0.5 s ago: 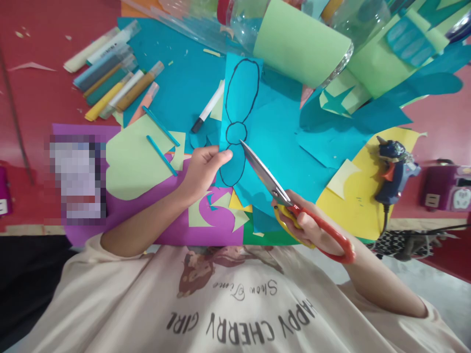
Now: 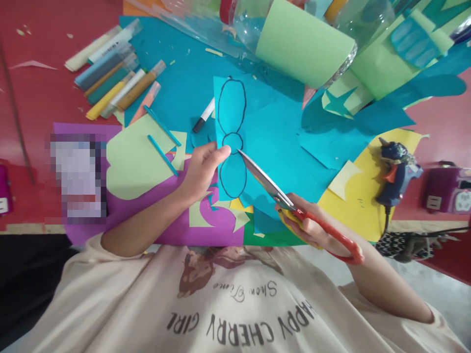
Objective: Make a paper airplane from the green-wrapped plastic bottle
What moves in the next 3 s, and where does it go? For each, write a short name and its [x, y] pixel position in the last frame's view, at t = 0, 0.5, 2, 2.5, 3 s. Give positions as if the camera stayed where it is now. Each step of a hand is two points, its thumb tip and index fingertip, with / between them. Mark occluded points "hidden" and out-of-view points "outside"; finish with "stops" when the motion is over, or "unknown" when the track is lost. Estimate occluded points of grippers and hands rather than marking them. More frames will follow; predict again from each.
turquoise paper with propeller outline: [233, 143] [233, 146] [241, 157] [240, 157] [237, 160]
left hand: [232, 144]/[213, 161] [238, 153]/[220, 168] [246, 163]/[221, 177] [245, 163]/[223, 178] [251, 172]/[232, 187]
right hand: [302, 221]/[277, 218] [324, 224]/[265, 217] unknown

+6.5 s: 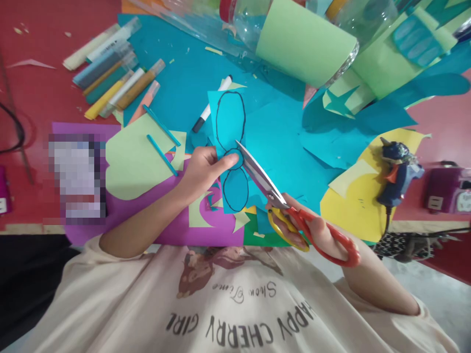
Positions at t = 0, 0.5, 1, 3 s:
turquoise paper with propeller outline: [234, 158] [236, 161] [236, 161] [239, 169]

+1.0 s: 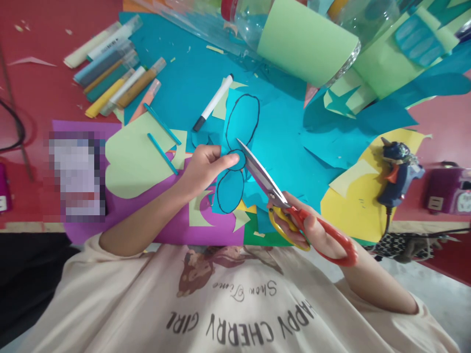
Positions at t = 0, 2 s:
right hand: [312, 220]/[267, 216] [324, 216]/[264, 217]

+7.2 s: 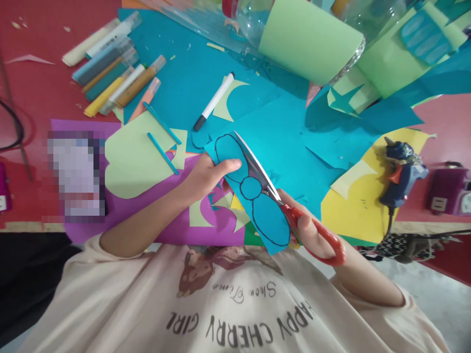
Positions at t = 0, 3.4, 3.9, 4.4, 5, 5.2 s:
red and yellow handled scissors: [277, 198] [268, 190] [256, 197] [260, 195] [266, 192] [267, 192]
turquoise paper with propeller outline: [251, 187] hidden hidden [191, 164] [195, 169] [193, 165]
right hand: [303, 217]/[262, 216] [293, 202]/[253, 198] [274, 218]/[242, 203] [305, 218]/[243, 208] [307, 214]/[250, 201] [306, 213]/[253, 198]

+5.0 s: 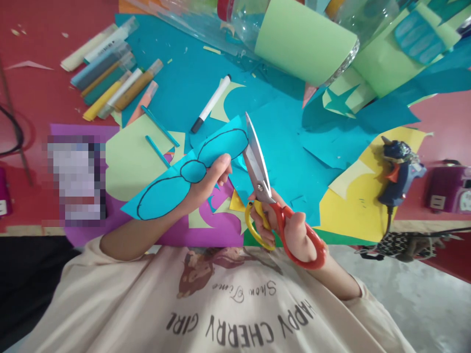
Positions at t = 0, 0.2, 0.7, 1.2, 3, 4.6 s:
red and yellow handled scissors: [263, 193] [265, 193] [266, 193] [266, 194] [273, 197] [273, 202]
turquoise paper with propeller outline: [193, 172] [191, 167] [189, 161] [186, 155] [185, 151] [188, 123]
left hand: [232, 153]/[224, 177] [222, 149]/[219, 176] [226, 149]/[221, 176] [224, 146]/[220, 174] [232, 147]/[219, 172] [223, 136]/[217, 167]
right hand: [303, 215]/[248, 202] [303, 213]/[251, 199] [304, 216]/[252, 201] [297, 219]/[254, 200] [296, 228]/[259, 213] [297, 228]/[266, 217]

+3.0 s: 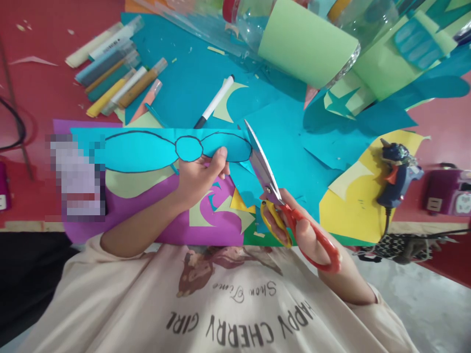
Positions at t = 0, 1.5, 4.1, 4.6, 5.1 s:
turquoise paper with propeller outline: [188, 148] [192, 121] [210, 125] [216, 131] [218, 132]
left hand: [235, 145]/[222, 170] [227, 134]/[219, 165] [228, 139]/[195, 161] [237, 145]/[200, 168] [240, 147]/[201, 169]
right hand: [297, 226]/[260, 212] [299, 226]/[267, 216] [306, 232]/[268, 219] [308, 224]/[257, 215] [301, 223]/[260, 215]

